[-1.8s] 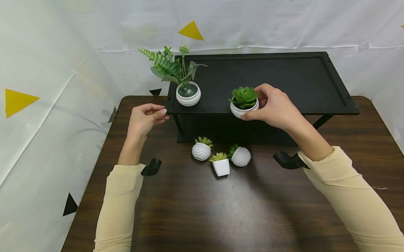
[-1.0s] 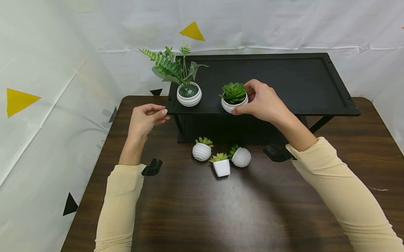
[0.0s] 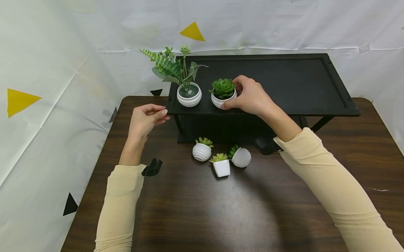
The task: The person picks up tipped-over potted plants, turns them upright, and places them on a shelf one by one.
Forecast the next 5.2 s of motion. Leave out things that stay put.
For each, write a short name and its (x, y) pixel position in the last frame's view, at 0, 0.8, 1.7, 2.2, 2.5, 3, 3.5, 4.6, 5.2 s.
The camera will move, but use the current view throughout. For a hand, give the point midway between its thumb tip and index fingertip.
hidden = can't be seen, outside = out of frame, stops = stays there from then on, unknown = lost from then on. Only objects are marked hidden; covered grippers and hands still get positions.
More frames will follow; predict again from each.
right hand: (227, 97) (223, 95) (224, 96) (231, 99) (235, 102) (240, 107) (245, 111) (245, 131) (244, 145)

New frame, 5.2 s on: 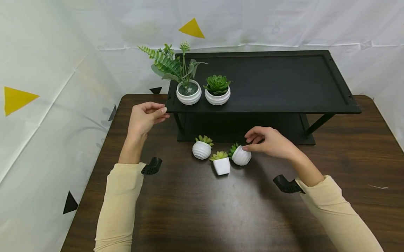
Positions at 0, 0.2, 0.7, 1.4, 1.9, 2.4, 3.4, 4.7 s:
right hand: (244, 144) (245, 147) (244, 149) (241, 151) (240, 151) (241, 152) (243, 155) (243, 156)

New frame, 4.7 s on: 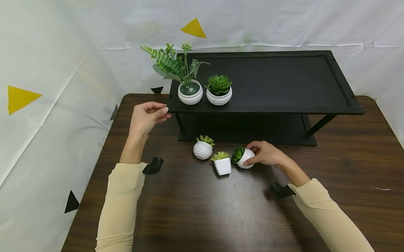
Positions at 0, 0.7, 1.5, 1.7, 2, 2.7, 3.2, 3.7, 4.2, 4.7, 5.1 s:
green succulent in round white ribbed pot: (244, 157) (244, 158) (246, 157) (246, 157) (247, 158) (251, 158) (253, 160) (253, 160) (252, 160) (254, 158) (255, 157)
right hand: (245, 156) (246, 156) (248, 157) (249, 157) (249, 158) (253, 158) (253, 159) (252, 159) (252, 159) (254, 157) (256, 156)

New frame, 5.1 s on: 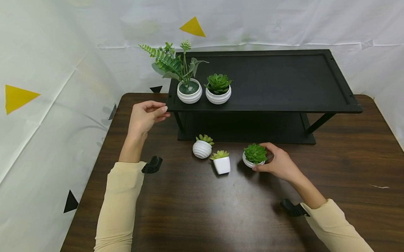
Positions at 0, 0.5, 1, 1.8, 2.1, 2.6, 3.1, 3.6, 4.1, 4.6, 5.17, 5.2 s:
green succulent in round white ribbed pot: (254, 156) (258, 150) (260, 141) (261, 120) (264, 111) (259, 99) (253, 95) (249, 92) (247, 89) stops
right hand: (255, 155) (258, 151) (260, 142) (260, 123) (263, 115) (258, 103) (253, 100) (248, 96) stops

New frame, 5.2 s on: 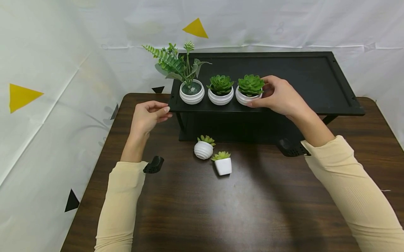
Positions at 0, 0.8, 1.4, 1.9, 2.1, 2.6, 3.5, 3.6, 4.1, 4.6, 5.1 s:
right hand: (251, 95) (259, 101) (261, 110) (262, 114) (261, 116) (257, 125) (237, 151) (235, 153) (230, 159) (227, 160) (224, 162)

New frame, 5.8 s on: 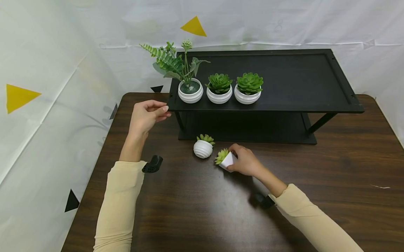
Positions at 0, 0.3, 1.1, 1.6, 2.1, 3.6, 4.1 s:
yellow-green succulent in square white pot: (226, 160) (226, 159) (226, 160) (227, 159) (229, 156) (238, 158) (238, 158)
right hand: (229, 158) (227, 157) (226, 156) (227, 156) (230, 154) (242, 159) (242, 159)

